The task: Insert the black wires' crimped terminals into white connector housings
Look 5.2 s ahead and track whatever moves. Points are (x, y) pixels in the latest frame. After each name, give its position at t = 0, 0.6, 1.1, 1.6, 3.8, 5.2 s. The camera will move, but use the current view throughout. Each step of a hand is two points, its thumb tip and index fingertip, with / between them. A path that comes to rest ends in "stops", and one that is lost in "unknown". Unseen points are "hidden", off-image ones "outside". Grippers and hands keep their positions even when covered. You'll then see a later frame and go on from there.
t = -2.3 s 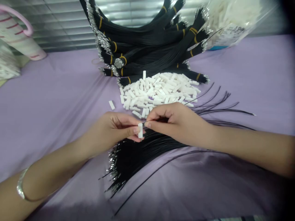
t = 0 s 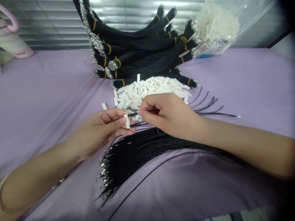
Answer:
white connector with black wires: (127, 121) (128, 120) (128, 122) (132, 100) outside outside
loose bunch of black wires: (157, 142) (157, 142) (157, 142) (157, 142) (157, 142) (169, 141)
left hand: (131, 120)/(134, 117) (129, 120)/(133, 117) (132, 122)/(134, 119) (138, 123)/(139, 104) (70, 84)/(71, 78) (134, 106)/(136, 101)
right hand: (143, 114)/(146, 120) (143, 114)/(145, 118) (142, 115)/(143, 120) (151, 100)/(156, 105) (219, 86)/(208, 92) (148, 156)/(143, 133)

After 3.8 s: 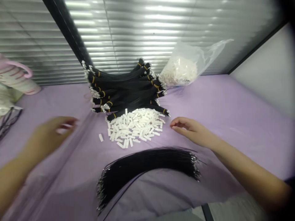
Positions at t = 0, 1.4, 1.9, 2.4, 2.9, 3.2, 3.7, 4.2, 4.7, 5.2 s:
white connector housing: hidden hidden (125, 135) (118, 144) (122, 147) (122, 147) (122, 147) (120, 143) (117, 141) (119, 144)
loose bunch of black wires: (148, 160) (149, 160) (149, 150) (161, 144) stops
single black wire: (138, 177) (138, 177) (138, 177) (118, 178) (130, 143) (129, 144) (130, 143) (132, 139) (133, 136) hidden
single black wire: hidden hidden hidden hidden hidden hidden hidden hidden (114, 170) (123, 140)
left hand: (79, 128)/(79, 123) (121, 143)/(123, 137) (125, 141)/(127, 132) (120, 145)/(122, 138) (122, 148)/(124, 142) (122, 149)/(125, 143) (122, 148)/(124, 143) (120, 144)/(122, 139) (118, 141)/(119, 136) (119, 146)/(121, 139)
right hand: (173, 128)/(170, 127) (132, 175)/(130, 157) (128, 171)/(128, 155) (117, 175)/(118, 178) (128, 141)/(129, 143) (128, 142)/(129, 144) (128, 141)/(129, 144) (125, 146)/(123, 140) (115, 167)/(117, 170) (125, 142)/(124, 145)

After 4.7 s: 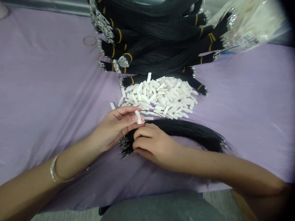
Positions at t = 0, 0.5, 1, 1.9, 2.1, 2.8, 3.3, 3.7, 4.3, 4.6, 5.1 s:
white connector housing: (138, 117) (140, 121) (141, 126) (137, 118) (137, 119) (140, 123) (140, 123) (140, 123) (141, 125) (138, 119) (136, 116)
single black wire: (132, 149) (148, 117) (146, 120) (155, 122) (156, 121) hidden hidden hidden hidden hidden hidden
single black wire: hidden hidden hidden hidden (134, 144) (146, 120) (146, 120) (146, 120) (145, 122) hidden hidden
left hand: (139, 117)/(141, 110) (140, 123)/(143, 115) (142, 127)/(146, 119) (137, 117)/(139, 110) (137, 117)/(139, 110) (140, 125)/(143, 117) (139, 125)/(143, 118) (139, 124)/(143, 117) (142, 127)/(146, 118) (138, 119)/(141, 111) (136, 116)/(139, 109)
right hand: (134, 147)/(135, 149) (152, 121)/(150, 124) (150, 123)/(151, 124) (138, 144)/(139, 146) (138, 143)/(139, 145) (152, 124)/(152, 126) (149, 122)/(150, 125) (151, 124)/(152, 126) (148, 123)/(149, 126) (145, 131)/(143, 131) (137, 143)/(137, 145)

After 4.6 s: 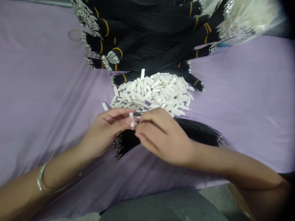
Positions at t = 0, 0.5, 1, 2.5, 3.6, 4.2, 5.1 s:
single black wire: hidden hidden (130, 143) (141, 125) (139, 123) (139, 124) (137, 125)
right hand: (139, 133)/(137, 132) (132, 144)/(133, 146) (135, 143)/(129, 145) (147, 126)/(147, 130) (144, 124)/(145, 128) (145, 127)/(145, 130) (142, 128)/(142, 131)

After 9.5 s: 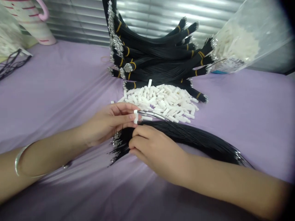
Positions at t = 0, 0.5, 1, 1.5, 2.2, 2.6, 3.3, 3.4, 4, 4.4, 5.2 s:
white connector housing: (136, 117) (135, 116) (135, 119) (133, 123) stops
single black wire: hidden (130, 142) (143, 124) (145, 123) (145, 123) (144, 124) hidden hidden hidden hidden hidden
single black wire: hidden hidden hidden hidden hidden hidden hidden hidden (130, 138) (144, 123) (142, 121)
left hand: (138, 116)/(139, 111) (138, 117)/(139, 113) (139, 123)/(141, 109) (137, 125)/(140, 116) (137, 127)/(133, 119) (137, 126)/(138, 117) (138, 124)/(140, 117) (136, 124)/(140, 116) (137, 123)/(140, 116) (139, 124)/(140, 117) (140, 128)/(142, 119)
right hand: (132, 148)/(134, 151) (138, 142)/(133, 144) (149, 126)/(151, 135) (151, 126)/(153, 134) (152, 127)/(154, 133) (151, 128)/(153, 133) (140, 133)/(138, 128) (134, 137)/(133, 135) (135, 138)/(134, 139) (146, 126)/(147, 128) (148, 122)/(149, 126)

